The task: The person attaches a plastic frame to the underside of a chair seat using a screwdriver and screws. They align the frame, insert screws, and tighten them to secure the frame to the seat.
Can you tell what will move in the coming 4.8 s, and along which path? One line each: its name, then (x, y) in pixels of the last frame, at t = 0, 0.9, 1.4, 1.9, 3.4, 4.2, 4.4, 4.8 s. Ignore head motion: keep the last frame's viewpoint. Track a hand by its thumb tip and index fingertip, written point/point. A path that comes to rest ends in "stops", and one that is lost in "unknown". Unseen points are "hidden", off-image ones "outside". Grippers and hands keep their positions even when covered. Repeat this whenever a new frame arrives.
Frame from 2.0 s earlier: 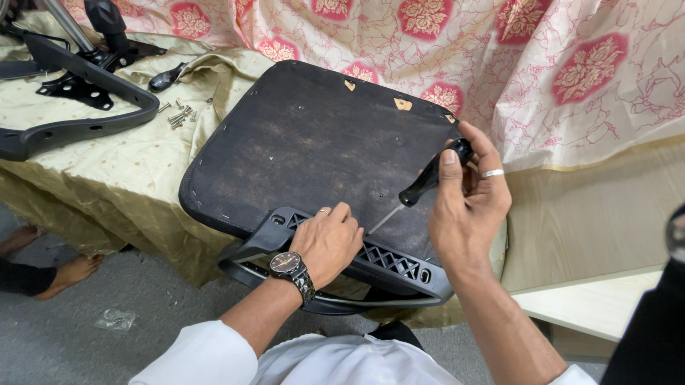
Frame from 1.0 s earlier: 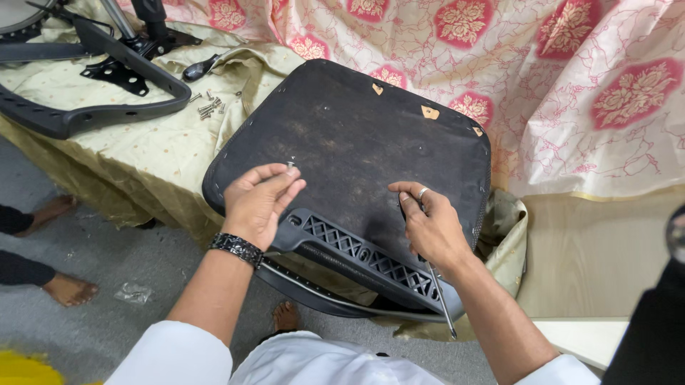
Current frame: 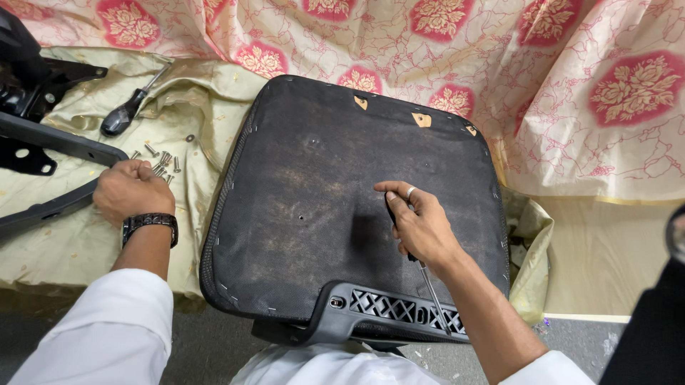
black-handled screwdriver: (413, 257) (489, 222) (519, 247) (560, 244) (463, 357) (425, 291) (415, 280) (425, 270)
black plastic armrest frame with lattice: (422, 315) (422, 315) (422, 315) (421, 320) outside (332, 355) (316, 326) (307, 313)
left hand: (146, 168)/(146, 169) (440, 257)/(436, 254) (449, 281)/(446, 269) (353, 304)/(333, 304) (377, 341)/(353, 351) (328, 278)/(288, 266) (314, 245)/(273, 230) (289, 224)/(248, 217)
right hand: (392, 196)/(377, 191) (503, 199)/(531, 176) (530, 225)/(561, 185) (549, 239)/(532, 217) outside/(438, 364) (416, 315)/(397, 258) (408, 305)/(388, 266) (415, 272)/(401, 247)

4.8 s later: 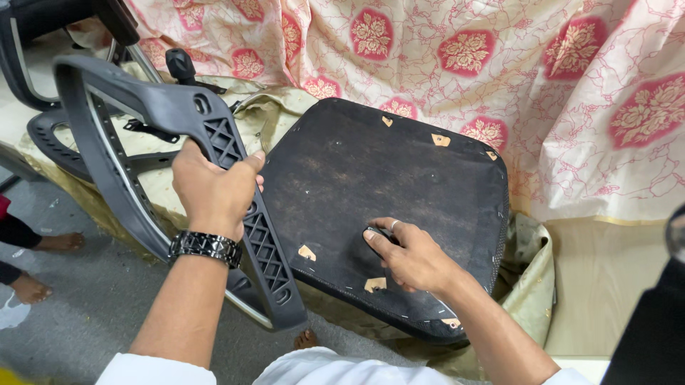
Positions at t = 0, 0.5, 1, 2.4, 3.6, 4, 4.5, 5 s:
black-handled screwdriver: (385, 244) (441, 283) (464, 289) (518, 309) (509, 300) (494, 301) stops
black plastic armrest frame with lattice: (246, 203) (262, 247) (304, 274) (391, 301) (374, 280) (369, 285) stops
left hand: (259, 155)/(234, 144) (253, 197)/(238, 200) (280, 236)/(268, 237) (362, 268)/(361, 285) (346, 265)/(338, 278) (342, 268)/(334, 280) (333, 262)/(316, 256) (402, 330)/(394, 275)
right hand: (367, 235)/(374, 225) (427, 254)/(426, 230) (437, 289)/(420, 270) (481, 312)/(477, 297) (470, 364)/(483, 317) (465, 364)/(475, 317) stops

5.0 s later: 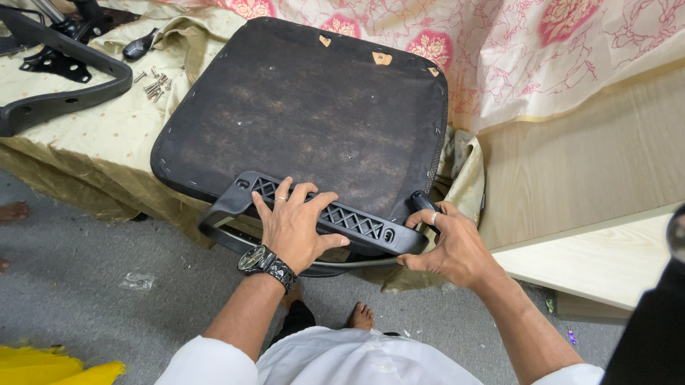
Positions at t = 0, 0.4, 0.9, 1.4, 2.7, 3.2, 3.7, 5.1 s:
black-handled screwdriver: (427, 209) (426, 209) (432, 201) (426, 206) (413, 208) (403, 183) (384, 164) (363, 118)
left hand: (346, 247)/(337, 198) (347, 247)/(336, 202) (348, 249)/(335, 203) (341, 249)/(329, 205) (259, 215)/(230, 180) (262, 213)/(231, 179) (258, 205)/(224, 167) (191, 94)/(177, 90)
right hand: (401, 266)/(412, 227) (405, 268)/(415, 232) (394, 273)/(408, 191) (395, 268)/(403, 207) (390, 264)/(391, 216) (372, 233)/(385, 200) (359, 202)/(369, 182) (336, 118)/(375, 94)

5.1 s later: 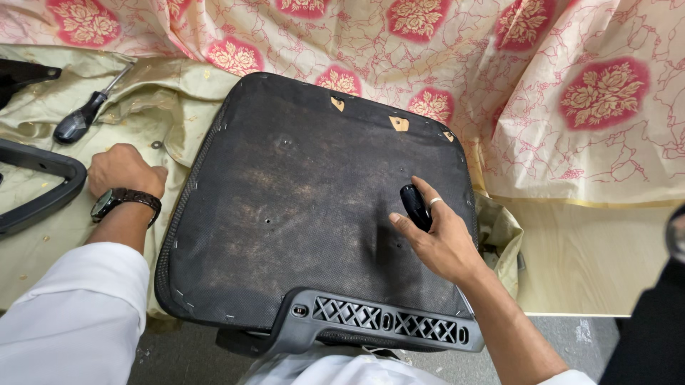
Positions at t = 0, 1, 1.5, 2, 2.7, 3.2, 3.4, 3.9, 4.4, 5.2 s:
black-handled screwdriver: (418, 212) (493, 253) (528, 264) (539, 294) (552, 315) (555, 317) (554, 317) (572, 313) (577, 332) (576, 344)
silver screw: hidden (445, 249) (469, 262) (465, 329) (482, 357) (483, 359) (480, 359) (474, 351) stops
left hand: (160, 171)/(138, 167) (442, 254)/(436, 248) (481, 273)/(473, 252) (479, 340)/(465, 323) (475, 359)/(490, 301) (480, 365)/(487, 303) (484, 367)/(482, 304) (482, 359)/(474, 308) (487, 363)/(473, 307) (487, 361)/(473, 308)
right hand: (393, 216)/(420, 180) (461, 247)/(452, 244) (507, 254)/(495, 250) (534, 277)/(515, 243) (545, 306)/(526, 265) (548, 310)/(530, 268) (548, 310)/(530, 267) (579, 299)/(573, 248) (586, 323)/(601, 282) (583, 339)/(604, 294)

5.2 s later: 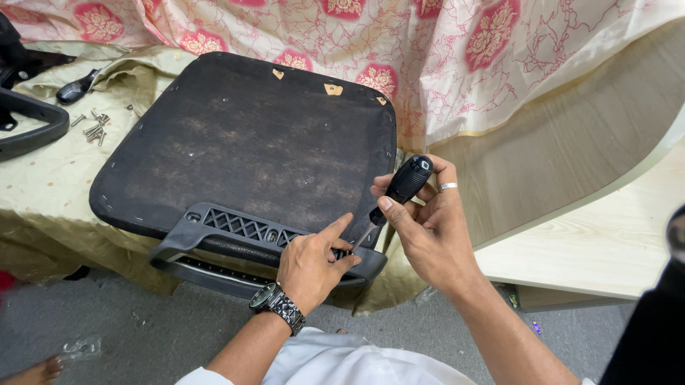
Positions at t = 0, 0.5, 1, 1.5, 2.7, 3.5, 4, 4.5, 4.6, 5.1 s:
black-handled screwdriver: (384, 207) (374, 213) (374, 219) (380, 221) (363, 219) (363, 216) (361, 219) (357, 216) stops
right hand: (385, 200)/(409, 164) (382, 213)/(401, 145) (373, 215)/(397, 170) (378, 212)/(399, 170) (369, 203)/(392, 164) (368, 204)/(395, 167) (364, 202)/(393, 167) (356, 201)/(381, 162) (352, 204)/(378, 166) (361, 205)/(385, 166)

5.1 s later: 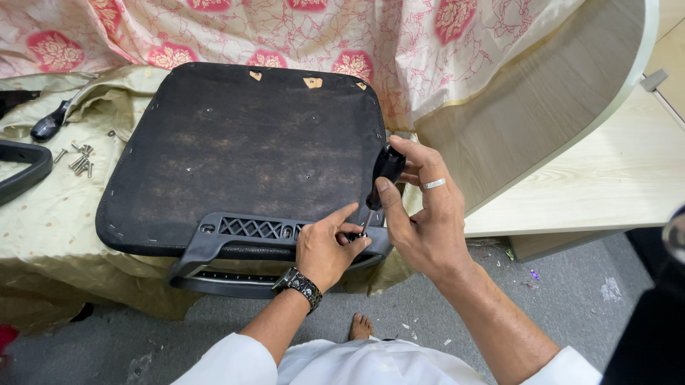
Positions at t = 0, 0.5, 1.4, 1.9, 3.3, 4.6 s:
black-handled screwdriver: (378, 192) (385, 185) (375, 171) (377, 166) (358, 188) (341, 199)
silver screw: (362, 234) (364, 236) (359, 243) hidden (351, 236) (347, 235)
left hand: (368, 244)/(356, 206) (368, 243)/(358, 204) (360, 248)/(354, 232) (361, 252)/(350, 244) (352, 244)/(352, 214) (348, 241)/(347, 213)
right hand: (378, 184)/(396, 144) (379, 186)/(399, 140) (370, 191)/(376, 140) (369, 189)/(378, 139) (356, 184)/(384, 144) (339, 193)/(355, 160)

